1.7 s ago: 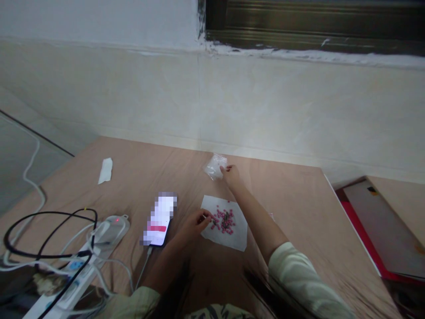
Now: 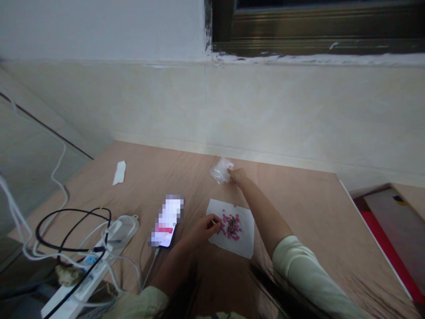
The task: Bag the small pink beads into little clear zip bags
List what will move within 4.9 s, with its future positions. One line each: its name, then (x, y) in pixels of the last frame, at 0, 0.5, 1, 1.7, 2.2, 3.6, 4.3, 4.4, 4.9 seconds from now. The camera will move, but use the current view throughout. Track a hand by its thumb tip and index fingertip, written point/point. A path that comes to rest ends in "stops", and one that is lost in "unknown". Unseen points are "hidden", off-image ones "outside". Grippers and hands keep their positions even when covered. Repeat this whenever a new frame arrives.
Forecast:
small clear zip bag: (225, 167) (225, 168) (228, 184) (235, 225) (234, 227) (225, 221) (226, 218) stops
left hand: (221, 225)/(222, 227) (222, 225)/(222, 227) (223, 225)/(223, 227) (225, 226)/(226, 223) (225, 226)/(222, 227) (213, 214)/(212, 218) (217, 214)/(217, 218) (217, 214)/(218, 216) (220, 221)/(216, 208)

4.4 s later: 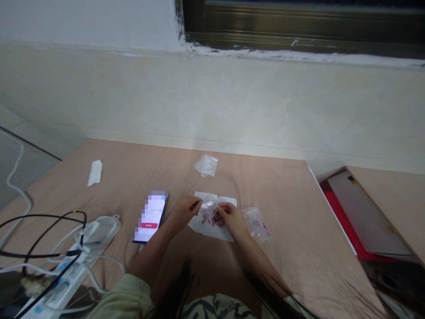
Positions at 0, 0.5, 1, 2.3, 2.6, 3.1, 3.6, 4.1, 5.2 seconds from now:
small clear zip bag: (210, 206) (211, 205) (211, 209) (210, 203) (210, 201) (205, 195) (219, 231) (215, 223) (216, 220)
left hand: (200, 204)/(201, 207) (203, 210)/(200, 199) (203, 208)/(202, 207) (202, 204)/(203, 204) (205, 206)/(205, 202) (210, 206)/(208, 208) (200, 214)/(200, 212) (207, 213)/(206, 216) (211, 211)/(210, 216)

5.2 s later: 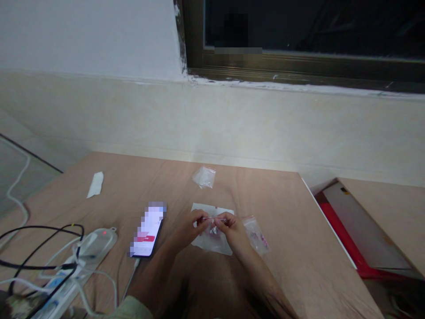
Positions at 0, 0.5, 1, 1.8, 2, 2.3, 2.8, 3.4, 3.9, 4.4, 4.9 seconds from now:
small clear zip bag: (213, 230) (211, 220) (206, 175) hidden hidden hidden hidden hidden hidden hidden hidden
small clear zip bag: hidden hidden hidden hidden hidden hidden (247, 236) (219, 226) (208, 221) (207, 214) (201, 222)
left hand: (209, 221)/(208, 226) (200, 208)/(202, 210) unknown
right hand: (215, 219)/(214, 223) (214, 218)/(217, 225) (211, 174)/(213, 176) (208, 173)/(210, 176) (210, 171)/(213, 175) (238, 203)/(242, 198) (258, 239)/(255, 237) (229, 219)/(231, 216) (214, 219)/(216, 227) (215, 218)/(211, 217) (215, 220)/(214, 220)

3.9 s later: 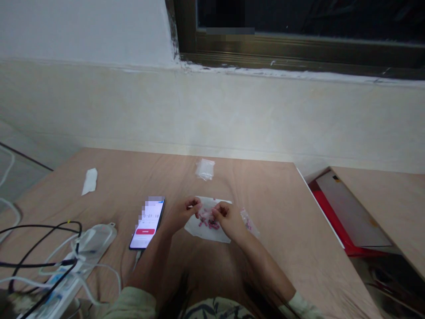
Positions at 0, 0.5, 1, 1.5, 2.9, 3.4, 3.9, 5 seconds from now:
small clear zip bag: (207, 212) (206, 205) (200, 213) (200, 213) (203, 208) (202, 202) (209, 220) (211, 217)
left hand: (202, 207)/(200, 212) (195, 204)/(197, 201) (190, 208)/(190, 210) (192, 204)/(189, 206) (194, 203)/(192, 201) (193, 206)/(190, 205) (195, 214)/(197, 213) (207, 209)/(208, 213)
right hand: (212, 209)/(215, 217) (213, 209)/(209, 208) (213, 211)/(213, 211) (213, 208)/(211, 209) (216, 207)/(213, 206) (215, 202)/(214, 201) (220, 211)/(219, 207) (216, 210)/(217, 212)

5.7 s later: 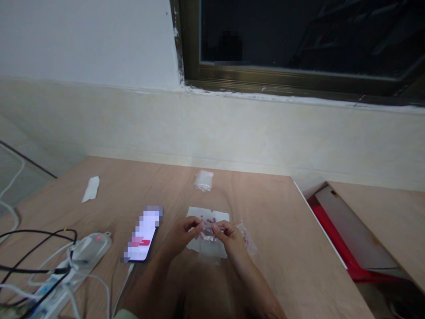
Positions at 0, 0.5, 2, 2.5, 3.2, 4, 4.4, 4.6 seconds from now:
small clear zip bag: (208, 231) (213, 193) hidden hidden hidden hidden hidden hidden
small clear zip bag: (246, 238) hidden (237, 235) (209, 229) (206, 227) (195, 226) stops
left hand: (202, 226)/(202, 231) (188, 213)/(191, 218) (200, 234)/(203, 236) (208, 230)/(205, 236) (204, 233)/(202, 240) (188, 225)/(186, 228) (186, 229)/(185, 228) (185, 226)/(185, 225)
right hand: (213, 227)/(213, 230) (215, 193)/(217, 201) (240, 237)/(239, 231) (214, 226)/(216, 227) (210, 233)/(209, 232) (210, 225)/(212, 226) (205, 232)/(205, 237) (207, 230)/(207, 237)

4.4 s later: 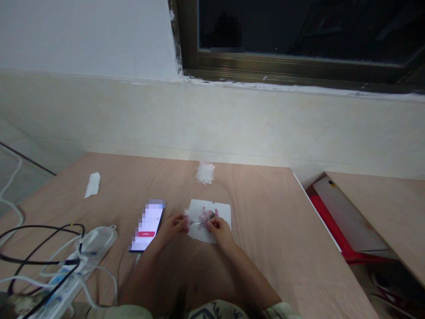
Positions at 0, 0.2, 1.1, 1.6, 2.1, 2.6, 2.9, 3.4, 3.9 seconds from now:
small clear zip bag: (197, 219) (198, 219) (201, 215) (205, 218) (210, 218) (211, 222) (212, 225) (213, 229) (213, 199)
left hand: (189, 220)/(188, 220) (188, 218)/(188, 217) (196, 209)/(193, 210) (194, 219)/(192, 218) (205, 212)/(206, 215) (205, 215)/(204, 221) (210, 216)/(209, 222) (208, 217)/(207, 224) (192, 210)/(192, 216)
right hand: (208, 222)/(208, 227) (209, 221)/(210, 227) (210, 218)/(211, 226) (217, 209)/(217, 215) (216, 213)/(216, 212) (217, 214)/(218, 217) (214, 214)/(216, 218) (216, 213)/(217, 220) (216, 200)/(217, 207)

